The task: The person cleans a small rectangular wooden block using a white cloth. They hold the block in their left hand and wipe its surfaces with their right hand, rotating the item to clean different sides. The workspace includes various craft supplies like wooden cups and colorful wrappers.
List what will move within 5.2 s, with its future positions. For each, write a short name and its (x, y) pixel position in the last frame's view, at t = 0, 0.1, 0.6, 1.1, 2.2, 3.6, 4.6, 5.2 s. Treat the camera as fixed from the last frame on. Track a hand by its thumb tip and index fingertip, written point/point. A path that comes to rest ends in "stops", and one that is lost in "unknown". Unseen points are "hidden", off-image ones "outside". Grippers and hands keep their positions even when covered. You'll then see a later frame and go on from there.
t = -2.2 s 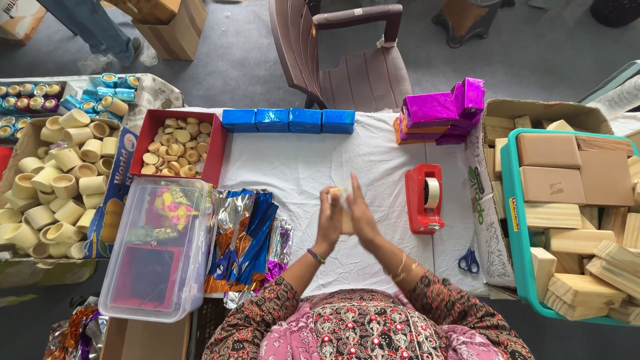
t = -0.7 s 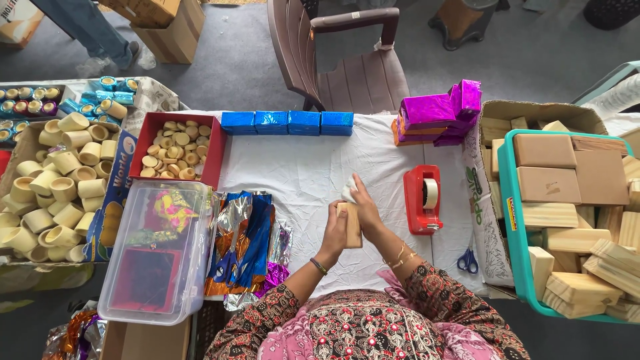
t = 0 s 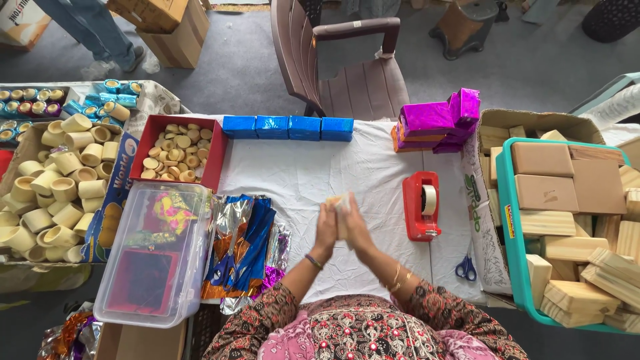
small wooden block box with swivel lid: (339, 217) (330, 202) (346, 220) (342, 217) (333, 231) (354, 225) (330, 254) (328, 252)
small white wiping cloth: (344, 203) (337, 212) (363, 185) (340, 204) (331, 220) (363, 203) (326, 253) (326, 251)
left hand: (330, 200)/(338, 202) (323, 193)/(330, 195) (321, 203)/(350, 202) (330, 204)/(352, 201) (329, 211)/(343, 205) (366, 239)/(359, 224) (346, 260)/(344, 248) (340, 260)/(334, 250)
right hand: (344, 205)/(352, 190) (339, 208)/(347, 193) (373, 175)/(362, 162) (339, 208)/(334, 184) (329, 205)/(323, 188) (367, 187)/(362, 204) (335, 242)/(327, 226) (329, 235)/(324, 227)

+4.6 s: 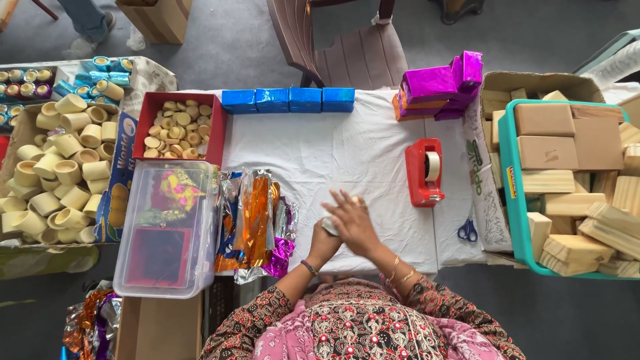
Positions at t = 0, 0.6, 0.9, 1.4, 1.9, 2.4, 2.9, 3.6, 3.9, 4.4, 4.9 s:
small wooden block box with swivel lid: (333, 226) (331, 224) (333, 224) (330, 208) (331, 204) (330, 212) (336, 197) (342, 197) (338, 202) (337, 196) (345, 197)
small white wiping cloth: (329, 224) (329, 223) (335, 218) (313, 216) (313, 210) (337, 196) (332, 201) (335, 201) (348, 184) (357, 184) (360, 183)
left hand: (349, 230)/(347, 220) (343, 232)/(337, 223) (345, 232)/(338, 226) (336, 221)/(334, 211) (335, 216)/(332, 200) (338, 220)/(332, 202) (340, 210)/(334, 188) (346, 207)/(342, 189) (347, 212)/(339, 193) (346, 209)/(338, 191) (352, 211)/(340, 185)
right hand: (338, 213)/(329, 198) (331, 207)/(326, 200) (329, 208)/(330, 195) (325, 217)/(320, 204) (328, 216)/(327, 208) (337, 203)/(335, 198) (333, 202)/(334, 196) (338, 205)/(337, 195) (345, 196)/(345, 188) (360, 179)/(355, 177) (366, 178)/(360, 175)

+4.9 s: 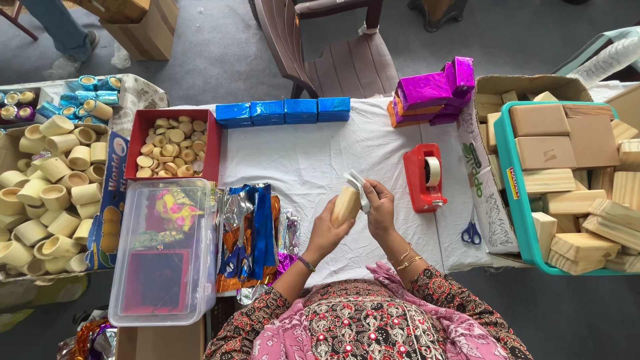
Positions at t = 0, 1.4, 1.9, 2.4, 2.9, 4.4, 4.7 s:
small wooden block box with swivel lid: (345, 205) (341, 214) (332, 203) (339, 202) (341, 204) (346, 208) (327, 194)
small white wiping cloth: (359, 190) (345, 191) (324, 210) (331, 203) (347, 191) (345, 185) (349, 190)
left hand: (354, 219)/(340, 194) (329, 197)/(342, 197) (317, 194)/(330, 194) (324, 192)/(340, 192) (357, 209)/(351, 194) (330, 188)/(342, 178) (310, 179)/(321, 168)
right hand: (365, 184)/(359, 182) (346, 202)/(343, 193) (337, 212)/(333, 204) (344, 207)/(341, 202) (354, 196)/(351, 187) (353, 201)/(347, 188) (362, 207)/(359, 201)

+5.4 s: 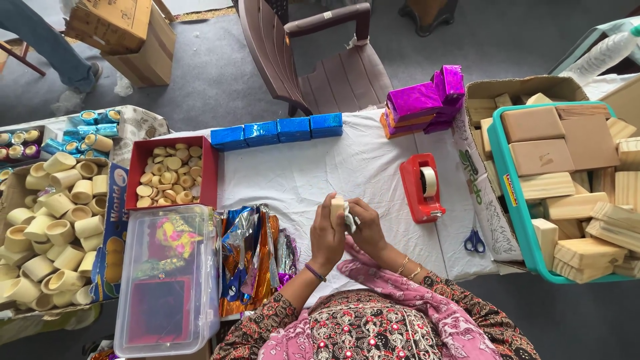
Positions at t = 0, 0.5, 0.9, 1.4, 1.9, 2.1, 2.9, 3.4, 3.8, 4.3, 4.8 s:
small wooden block box with swivel lid: (337, 212) (338, 216) (340, 211) (328, 202) (337, 203) (335, 205) (335, 203) (336, 210) (334, 213) (333, 206) (331, 202)
small white wiping cloth: (349, 216) (341, 211) (349, 207) (349, 198) (344, 212) (338, 215) (344, 221) (351, 204) (337, 204) (344, 198) (347, 202)
left hand: (340, 210)/(334, 192) (335, 201)/(341, 199) (339, 199)/(343, 193) (328, 190)/(330, 180) (336, 196)/(333, 178) (328, 187)/(337, 186) (334, 197)/(327, 181) (340, 204)/(338, 194) (329, 196)/(340, 200) (334, 196)/(337, 193) (336, 199)/(331, 189)
right hand: (345, 217)/(340, 208) (350, 214)/(343, 208) (350, 211)/(351, 205) (351, 209)/(347, 200) (339, 220)/(336, 217) (341, 223)/(339, 220) (340, 217)/(335, 212) (345, 212)/(344, 208) (342, 211)/(339, 207) (344, 206)/(342, 203) (345, 200)/(338, 196)

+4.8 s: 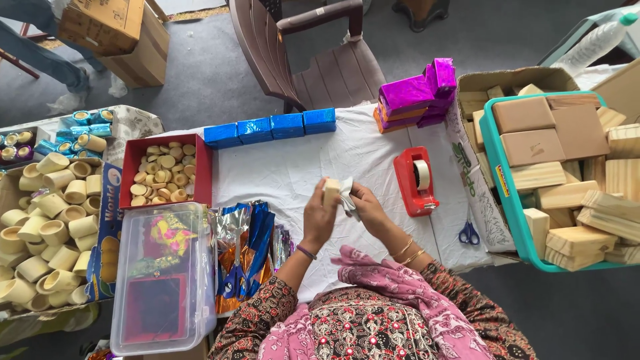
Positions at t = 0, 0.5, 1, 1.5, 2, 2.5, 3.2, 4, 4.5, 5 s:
small wooden block box with swivel lid: (331, 197) (321, 199) (317, 198) (308, 193) (314, 193) (324, 188) (336, 208) (344, 213) (335, 212) (336, 212)
small white wiping cloth: (347, 197) (337, 207) (340, 210) (342, 217) (342, 210) (360, 218) (320, 173) (333, 164) (335, 174) (334, 190)
left hand: (336, 194)/(331, 185) (302, 187)/(323, 184) (304, 186)/(321, 181) (294, 186)/(310, 178) (297, 184)/(312, 176) (324, 185)/(326, 179) (320, 190)/(335, 178) (334, 199)/(343, 186) (324, 189)/(337, 182) (330, 191)/(339, 189)
right hand: (345, 195)/(338, 191) (341, 201)/(339, 190) (328, 223)/(335, 193) (325, 231)/(337, 200) (329, 221)/(340, 195) (345, 220)/(353, 219) (324, 189)/(322, 162) (333, 175)/(334, 151) (330, 187)/(334, 164) (335, 198)/(339, 175)

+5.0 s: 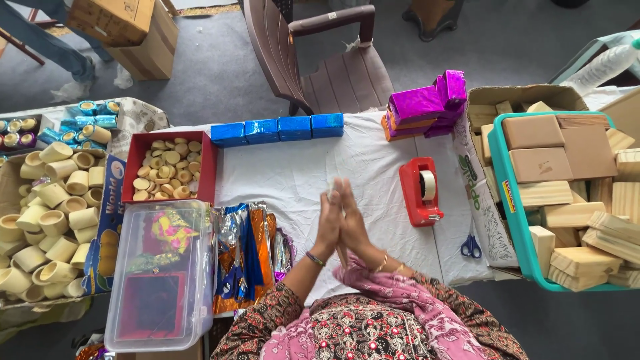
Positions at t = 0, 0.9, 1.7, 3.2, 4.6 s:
small wooden block box with swivel lid: (337, 215) (336, 215) (336, 216) (350, 236) (338, 223)
small white wiping cloth: (335, 193) hidden (339, 203) (347, 209) (337, 198)
left hand: (332, 194)/(340, 192) (332, 202)/(340, 202) (334, 208)/(339, 206) (349, 219)/(351, 220) (328, 205)/(339, 204)
right hand: (336, 201)/(341, 177) (336, 213)/(336, 188) (341, 209)/(345, 188) (348, 207)/(344, 192) (333, 212)/(335, 191)

